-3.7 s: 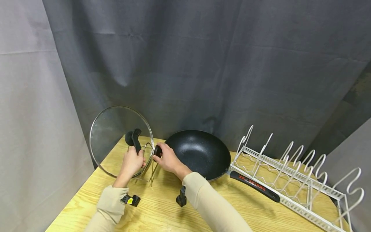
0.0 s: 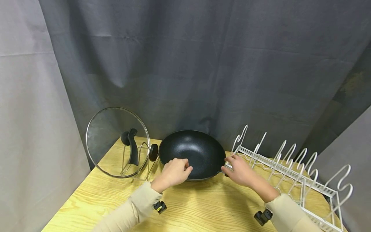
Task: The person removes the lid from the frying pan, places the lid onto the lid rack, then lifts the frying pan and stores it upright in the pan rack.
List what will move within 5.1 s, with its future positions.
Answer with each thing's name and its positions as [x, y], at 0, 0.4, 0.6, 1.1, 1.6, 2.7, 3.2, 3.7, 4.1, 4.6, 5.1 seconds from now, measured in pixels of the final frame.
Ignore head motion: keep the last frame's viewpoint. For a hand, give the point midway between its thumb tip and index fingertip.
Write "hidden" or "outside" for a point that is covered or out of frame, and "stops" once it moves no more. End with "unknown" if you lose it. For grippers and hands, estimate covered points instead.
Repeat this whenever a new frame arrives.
left hand: [195, 168] [214, 177] [221, 184] [235, 185] [241, 177] [239, 170] [239, 171] [236, 174] [234, 176] [232, 179] [228, 181]
right hand: [228, 162] [240, 167] [245, 170] [253, 177] [255, 182] [251, 185] [250, 188] [247, 191] [244, 194] [239, 197] [232, 200]

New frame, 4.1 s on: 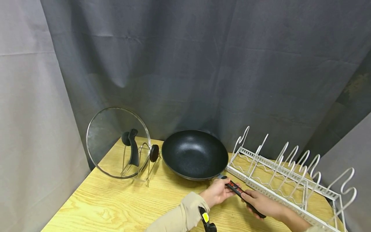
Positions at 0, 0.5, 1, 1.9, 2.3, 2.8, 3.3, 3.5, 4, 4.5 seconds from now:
left hand: [235, 177] [233, 181] [229, 183] [224, 184] [222, 184] [220, 184] [218, 184] [216, 185] [214, 185] [211, 186]
right hand: [245, 196] [240, 200] [233, 202] [222, 205] [218, 205] [214, 206] [209, 207] [207, 206] [204, 204] [199, 204]

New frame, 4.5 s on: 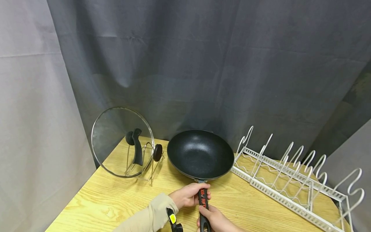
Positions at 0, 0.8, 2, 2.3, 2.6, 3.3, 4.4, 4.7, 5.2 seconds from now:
black frying pan: [201, 155] [200, 155] [201, 151] [201, 147] [201, 143] [199, 137] [207, 124] [211, 121] [224, 118]
left hand: [215, 185] [212, 183] [214, 180] [215, 178] [215, 174] [214, 171] [222, 171] [228, 171] [235, 171]
right hand: [203, 204] [198, 205] [200, 207] [201, 206] [202, 204] [204, 207] [209, 203] [212, 204] [216, 201]

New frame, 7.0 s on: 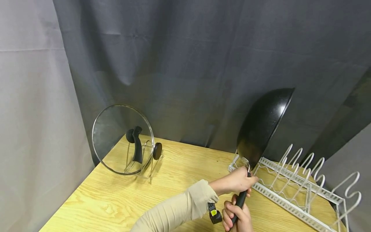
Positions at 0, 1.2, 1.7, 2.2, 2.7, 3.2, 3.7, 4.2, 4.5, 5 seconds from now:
black frying pan: [262, 126] [261, 138] [259, 143] [258, 142] [259, 142] [260, 142] stops
left hand: [258, 181] [258, 186] [256, 188] [256, 187] [255, 186] [256, 185] stops
right hand: [234, 202] [234, 205] [235, 206] [233, 204] [234, 202] [235, 199] [237, 195] [238, 196] [236, 196] [234, 198]

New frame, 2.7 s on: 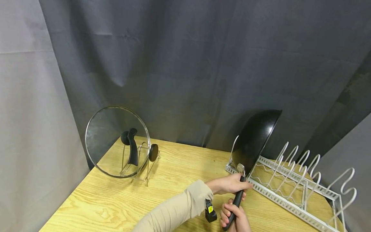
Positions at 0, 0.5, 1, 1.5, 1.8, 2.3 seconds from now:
right hand: [232, 202] [233, 199] [234, 195] [236, 196] [234, 197] [232, 198]

